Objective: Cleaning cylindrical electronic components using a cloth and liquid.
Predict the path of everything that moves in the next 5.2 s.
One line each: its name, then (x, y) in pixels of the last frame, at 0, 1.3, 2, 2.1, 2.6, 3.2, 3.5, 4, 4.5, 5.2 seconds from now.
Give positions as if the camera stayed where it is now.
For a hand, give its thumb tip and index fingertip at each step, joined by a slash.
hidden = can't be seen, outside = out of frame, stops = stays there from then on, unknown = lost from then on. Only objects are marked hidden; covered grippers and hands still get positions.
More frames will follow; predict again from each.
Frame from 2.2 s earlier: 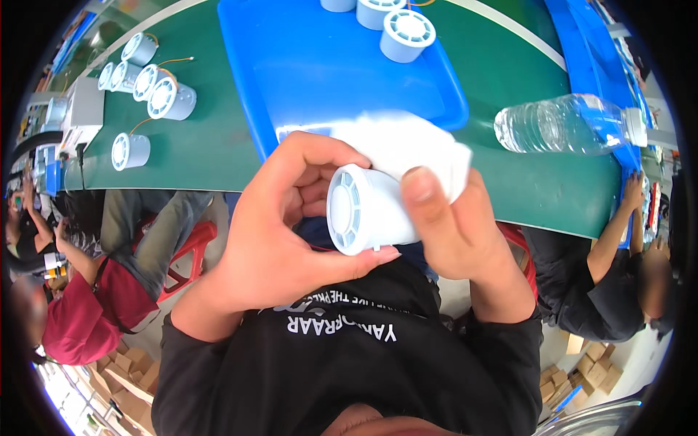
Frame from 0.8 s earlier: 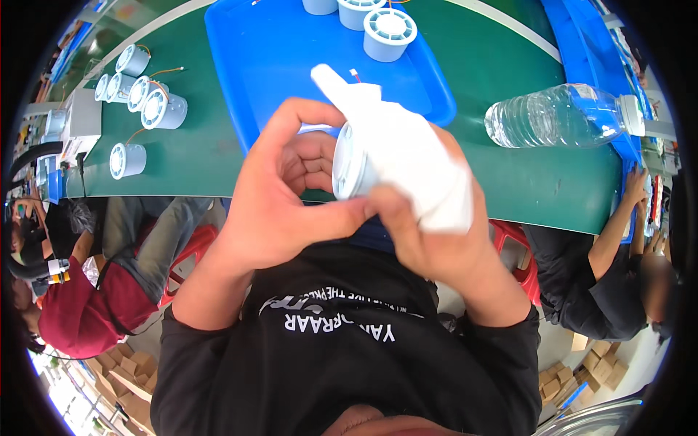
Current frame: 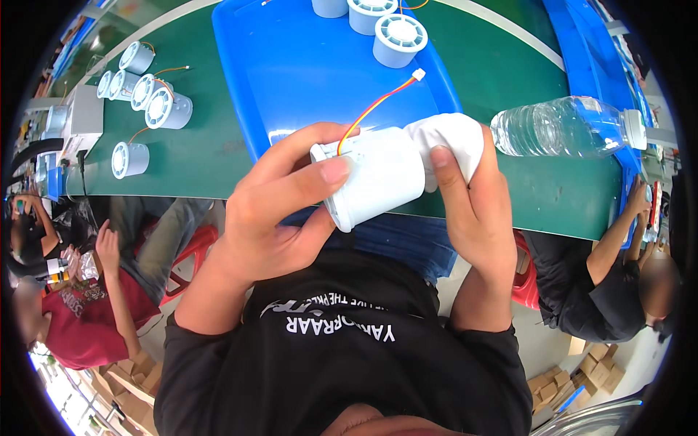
white cleaning cloth: (449, 144) (438, 157) (450, 172) (470, 170) (447, 126) (439, 180) (443, 179) (464, 185) (462, 164) (445, 174)
pale blue cylindrical component with wires: (371, 174) (387, 163) (382, 171) (375, 171) (368, 175) (375, 172) (389, 172) (407, 171) (399, 156) (360, 163)
left hand: (347, 201)/(348, 164) (363, 209)/(356, 109) (359, 218)/(350, 126) (352, 215)/(342, 128) (351, 222)/(333, 130) (333, 160)/(360, 150) (375, 214)/(356, 134) (385, 224)/(372, 121) (365, 214)/(345, 111) (344, 213)/(317, 126)
right hand: (441, 148)/(435, 133) (435, 178)/(416, 165) (460, 188)/(439, 161) (509, 156)/(483, 152) (444, 112)/(445, 123) (405, 211)/(419, 185) (407, 205)/(416, 176) (441, 202)/(438, 167) (453, 179)/(434, 158) (531, 155)/(448, 121)

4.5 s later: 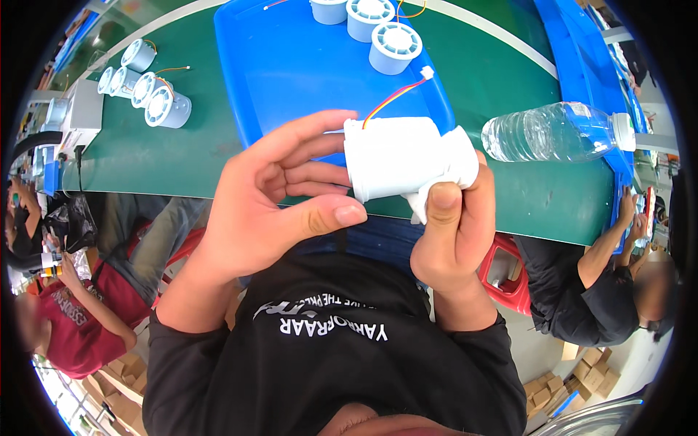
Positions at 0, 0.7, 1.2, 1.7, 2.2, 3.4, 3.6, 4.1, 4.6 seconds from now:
white cleaning cloth: (453, 166) (437, 176) (391, 157) (451, 163) (324, 169) (415, 150) (408, 147) (413, 140) (405, 140)
pale blue cylindrical component with wires: (393, 158) (356, 164) (333, 174) (345, 161) (309, 150) (305, 148) (304, 143) (148, 155) (128, 140)
left hand: (359, 212)/(342, 114) (338, 212)/(314, 128) (333, 220)/(307, 135) (332, 204)/(305, 127) (313, 205)/(289, 131) (258, 161)/(273, 134) (260, 157)/(272, 131) (161, 175)/(136, 140) (131, 146)/(116, 128)
right hand: (444, 180)/(427, 160) (520, 158)/(440, 124) (356, 224)/(368, 173) (489, 211)/(441, 122) (333, 235)/(322, 184) (464, 139)/(425, 115) (455, 138)/(419, 115) (446, 138)/(428, 118) (429, 139)/(423, 117)

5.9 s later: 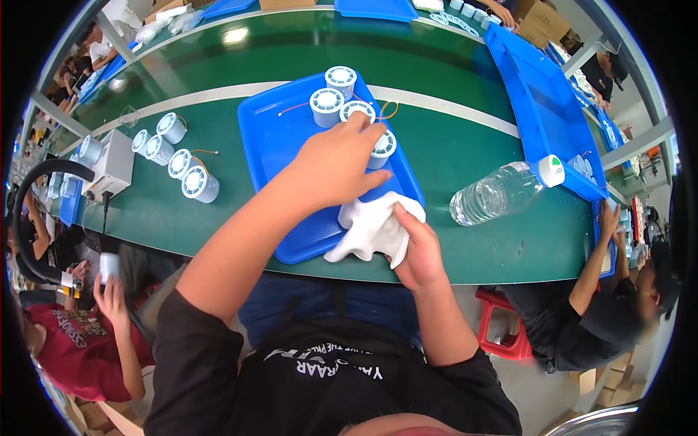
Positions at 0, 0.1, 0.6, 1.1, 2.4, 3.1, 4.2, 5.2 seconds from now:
white cleaning cloth: (374, 227) (377, 229) (392, 237) (386, 252) (365, 212) (333, 217) (383, 254) (382, 251)
pale blue cylindrical component with wires: (380, 148) (380, 145) (337, 229) (333, 238) (335, 224) (321, 231) (328, 244) (349, 249)
left hand: (380, 172)/(382, 131) (384, 164)/(384, 126) (324, 252)/(332, 206) (324, 264)/(323, 203) (350, 254)/(334, 203) (334, 239)/(329, 206) (320, 261)/(320, 245) (336, 284)/(330, 217)
right hand: (401, 205)/(376, 196) (399, 206)/(378, 198) (404, 218)/(387, 208) (359, 251)/(356, 237) (352, 218)/(353, 202) (324, 247)/(334, 210) (446, 227)/(362, 227) (381, 256)/(366, 233)

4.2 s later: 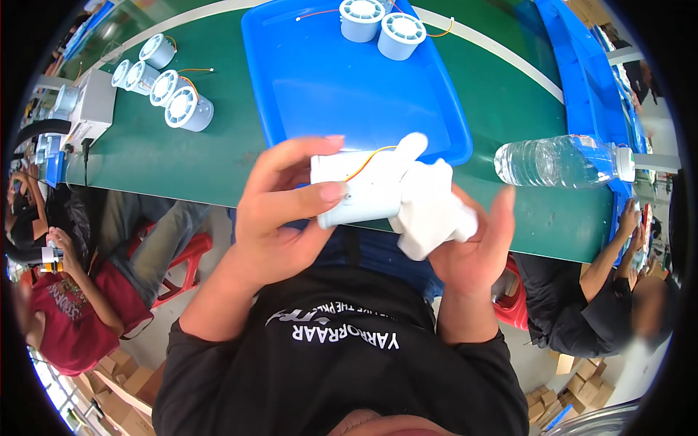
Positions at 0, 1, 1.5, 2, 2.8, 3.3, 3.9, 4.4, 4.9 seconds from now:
white cleaning cloth: (431, 207) (429, 203) (452, 197) (446, 176) (448, 208) (451, 197) (462, 193) (435, 195) (463, 191)
pale blue cylindrical component with wires: (358, 187) (386, 196) (399, 182) (385, 184) (399, 191) (408, 194) (416, 188) (403, 182) (411, 185)
left hand: (343, 207)/(351, 191) (362, 238)/(365, 151) (376, 234)/(370, 131) (380, 230)/(372, 140) (377, 223)/(363, 147) (387, 247)/(378, 145) (392, 242)/(371, 128) (364, 213)/(388, 140) (369, 223)/(375, 135)
right hand: (511, 187)/(405, 168) (429, 210)/(406, 176) (420, 216)/(421, 186) (426, 232)/(440, 184) (414, 233)/(420, 214) (444, 206)/(425, 182) (458, 204)/(436, 169) (442, 175)/(416, 167) (500, 154)/(450, 129)

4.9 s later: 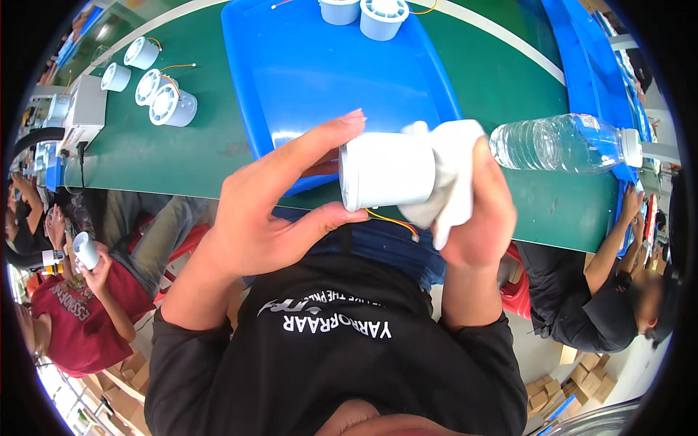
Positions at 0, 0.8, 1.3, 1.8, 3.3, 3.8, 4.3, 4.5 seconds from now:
white cleaning cloth: (450, 177) (442, 153) (444, 157) (433, 149) (379, 228) (363, 197) (366, 209) (370, 211)
pale blue cylindrical component with wires: (386, 170) (167, 175) (141, 136) stops
left hand: (350, 212)/(350, 118) (163, 202)/(150, 151) (136, 128)/(120, 105) (370, 193)/(420, 167) (358, 231)/(345, 229) (329, 131)/(411, 133) (330, 141)/(403, 143) (333, 141)/(412, 147)
right hand: (492, 136)/(434, 109) (508, 136)/(459, 105) (496, 155)/(446, 129) (479, 158)/(428, 121) (408, 245)/(377, 202) (431, 169)/(397, 134) (416, 206)/(417, 181) (428, 199)/(433, 186)

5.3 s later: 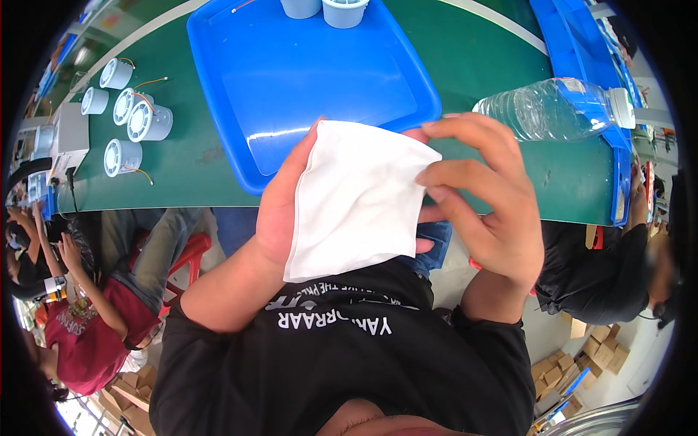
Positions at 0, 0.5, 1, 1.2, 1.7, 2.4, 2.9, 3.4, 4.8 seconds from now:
white cleaning cloth: (357, 198) (327, 144) (317, 125) (318, 121) (306, 112) (345, 91) (389, 113) (445, 146) (422, 18)
clear plastic bottle: (552, 109) (551, 112) (435, 171) (456, 134) (447, 126) (555, 76) (560, 79) stops
pale blue cylindrical component with wires: (345, 10) (345, 10) (345, 10) (345, 10) (345, 10) (345, 10) (345, 10) (345, 10) (354, 75)
left hand: (313, 116)/(413, 138) (253, 65)/(367, 57) (248, 57)/(354, 42) (249, 55)/(353, 38) (239, 49)/(338, 32) (299, 15)/(380, 26) (379, 31)/(438, 81) (441, 109)/(408, 131) (348, 101)/(319, 30)
right hand: (447, 191)/(436, 178) (540, 126)/(572, 90) (489, 226)/(484, 140) (504, 192)/(509, 111) (488, 185)/(496, 117) (516, 110)/(541, 68) (523, 162)/(528, 143) (475, 127)/(435, 108) (490, 46)/(390, 11)

